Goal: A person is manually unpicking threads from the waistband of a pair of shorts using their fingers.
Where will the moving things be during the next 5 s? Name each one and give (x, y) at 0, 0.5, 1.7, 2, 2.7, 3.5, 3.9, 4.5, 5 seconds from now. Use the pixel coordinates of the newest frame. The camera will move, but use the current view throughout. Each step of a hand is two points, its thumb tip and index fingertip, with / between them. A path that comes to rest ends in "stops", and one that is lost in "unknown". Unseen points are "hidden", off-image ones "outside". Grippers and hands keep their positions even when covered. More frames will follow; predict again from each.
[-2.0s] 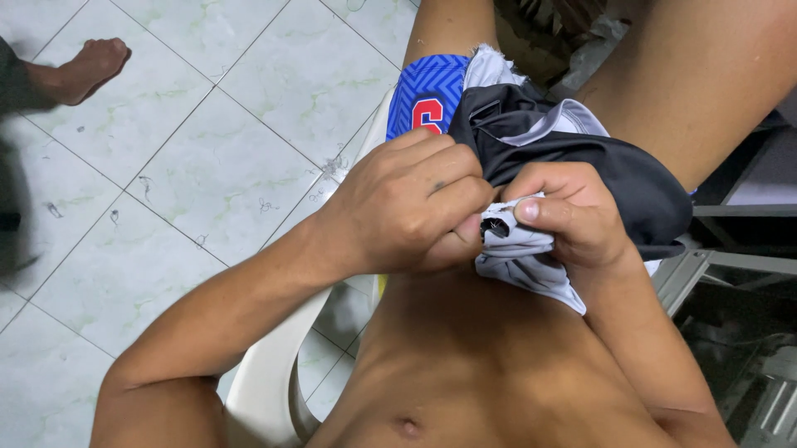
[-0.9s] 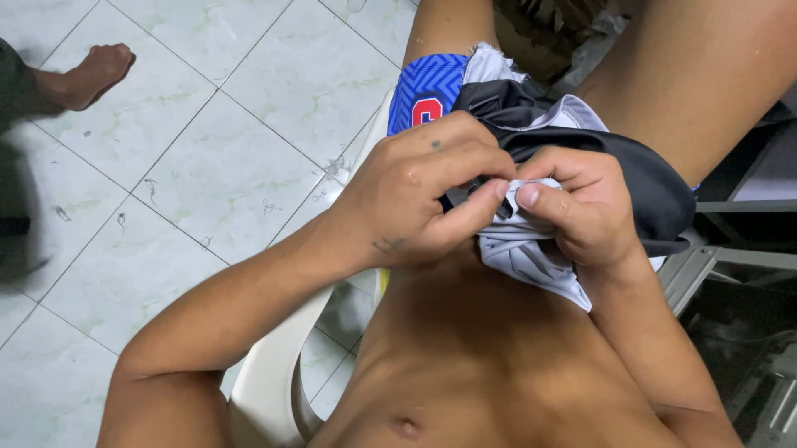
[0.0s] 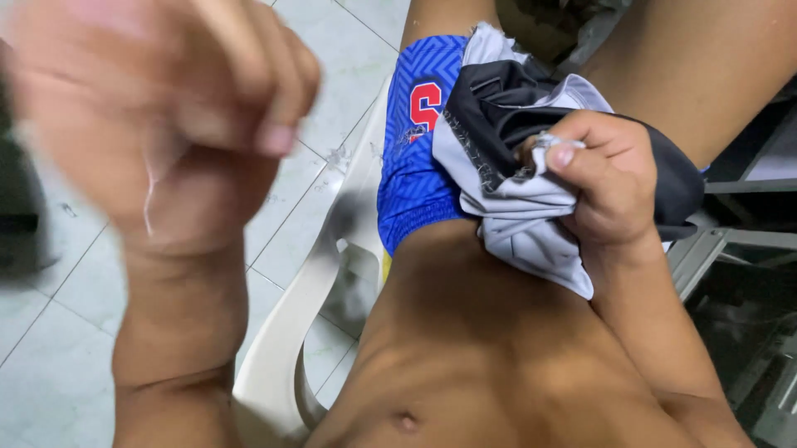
left hand: (350, 73)/(346, 85) (517, 171)/(522, 145) (497, 157)/(494, 167) (496, 155)/(498, 152) (471, 115)/(441, 142) (521, 177)/(535, 163) (516, 189)/(526, 169) (492, 187)/(503, 156) (461, 149)/(451, 142)
right hand: (555, 152)/(546, 160) (548, 147)/(535, 155) (557, 171)/(571, 166) (556, 163)/(579, 152) (579, 142)/(596, 130) (588, 151)/(605, 131) (612, 195)/(623, 172) (598, 218)/(615, 199) (578, 221)/(609, 218)

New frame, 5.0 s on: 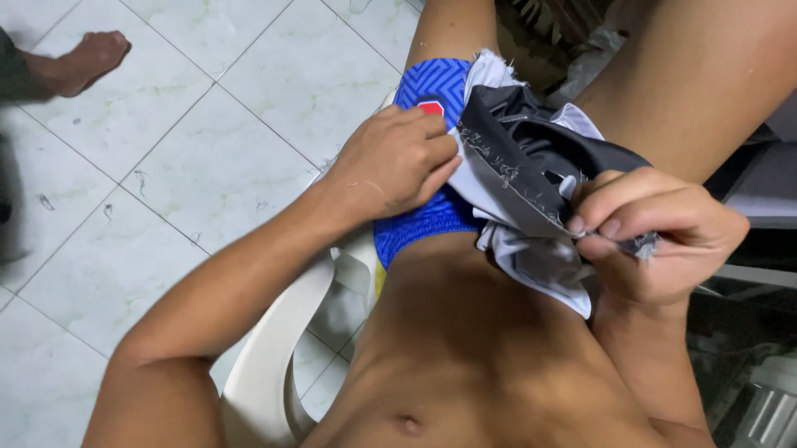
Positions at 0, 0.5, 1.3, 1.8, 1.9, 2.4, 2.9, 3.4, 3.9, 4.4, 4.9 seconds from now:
left hand: (460, 168)/(450, 162) (484, 171)/(469, 174) (525, 194)/(520, 175) (509, 171)/(505, 174) (508, 174)/(502, 171) (503, 173)/(506, 173) (495, 166)/(499, 167) (517, 176)/(506, 173) (515, 179)/(507, 180) (506, 176)/(495, 179) (506, 183)/(487, 183)
right hand: (571, 241)/(599, 240) (594, 200)/(589, 190) (572, 194)/(591, 170) (561, 190)/(576, 174) (560, 189)/(574, 173) (558, 187)/(570, 172) (561, 180)/(568, 169) (569, 177)/(575, 169) (566, 177)/(571, 170) (568, 179)/(573, 169) (580, 181)/(586, 171)

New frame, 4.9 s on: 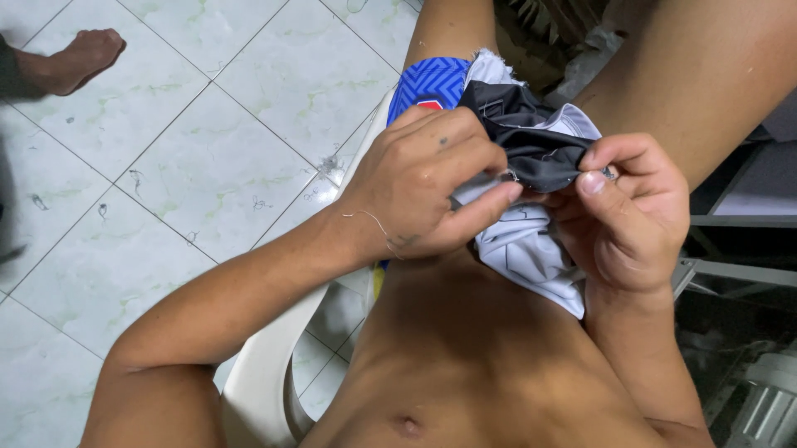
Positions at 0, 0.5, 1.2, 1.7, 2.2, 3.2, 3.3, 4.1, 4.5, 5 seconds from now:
left hand: (512, 178)/(492, 178) (506, 176)/(503, 166) (495, 163)/(497, 170) (491, 168)/(492, 165) (492, 169)/(495, 166) (514, 187)/(515, 177) (500, 169)/(499, 170) (517, 194)/(507, 183) (492, 168)/(472, 176) (467, 170)/(466, 180)
right hand: (586, 177)/(592, 168) (586, 176)/(592, 166) (585, 177)/(591, 167) (591, 177)/(596, 168) (605, 162)/(610, 142) (549, 176)/(544, 168) (553, 178)/(546, 171) (549, 192)/(547, 185) (562, 194)/(558, 188) (580, 205)/(568, 198)

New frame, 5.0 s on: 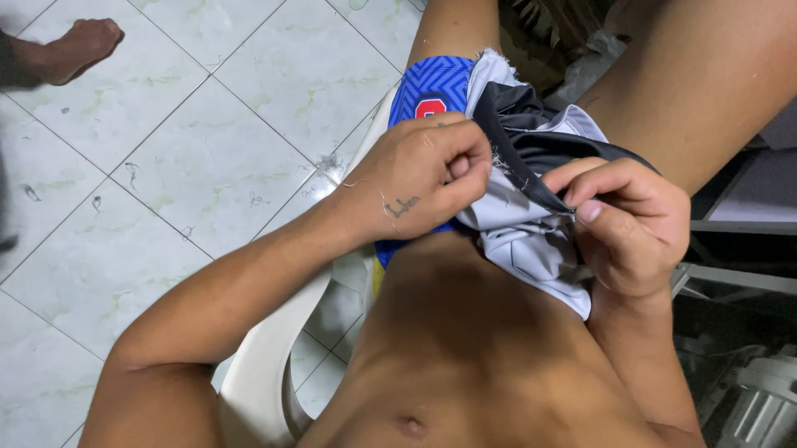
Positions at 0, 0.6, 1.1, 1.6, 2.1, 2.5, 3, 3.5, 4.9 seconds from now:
left hand: (474, 170)/(472, 179) (510, 193)/(515, 193) (514, 194)/(515, 193) (511, 193)/(513, 191) (523, 203)/(528, 204) (503, 184)/(504, 182) (498, 186)/(495, 192) (505, 190)/(496, 201) (495, 183)/(494, 190)
right hand: (585, 207)/(574, 200) (583, 212)/(571, 209) (591, 216)/(578, 215) (607, 216)/(590, 216) (605, 219)/(587, 219) (608, 221)/(591, 221) (610, 223)/(595, 225) (605, 226)/(588, 230) (619, 229)/(605, 239)

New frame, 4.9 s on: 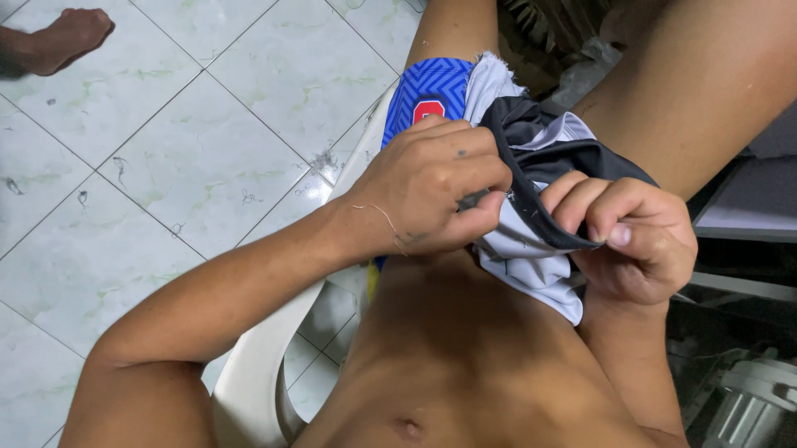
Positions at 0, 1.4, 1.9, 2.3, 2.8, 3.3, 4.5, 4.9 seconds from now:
black and white shorts: (533, 180) (616, 118) (638, 57) (623, 31) (569, 122) (593, 117) (560, 89) (549, 94)
left hand: (493, 185)/(492, 192) outside outside (480, 20)/outside (405, 156)/(396, 144) (598, 144)/(616, 70) (540, 113)/(540, 117) (528, 146)/(532, 126)

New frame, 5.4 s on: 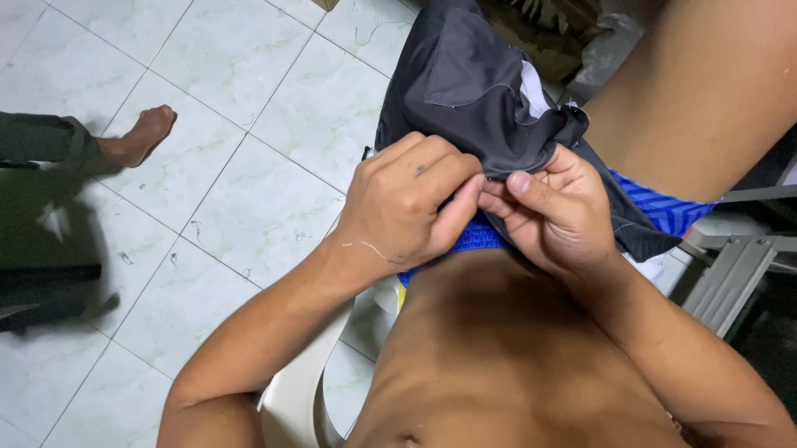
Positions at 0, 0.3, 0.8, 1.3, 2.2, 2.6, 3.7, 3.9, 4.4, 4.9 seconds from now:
black and white shorts: (492, 127) (490, 128) (487, 130) (482, 131) (479, 134) stops
left hand: (474, 170)/(472, 179) (447, 156)/(418, 188) (463, 180)/(465, 180) (461, 176)/(466, 175) (479, 194)/(464, 177) (446, 177)/(442, 183) (457, 184)/(449, 180) (458, 183)/(451, 186) (458, 183)/(457, 186) (460, 181)/(468, 164)
right hand: (513, 182)/(507, 159) (517, 180)/(508, 162) (516, 183)/(508, 162) (528, 179)/(516, 157) (544, 167)/(535, 141) (552, 165)/(542, 142) (559, 163)/(550, 149) (559, 163)/(550, 150) (558, 164)/(548, 147) (559, 164)/(553, 152)

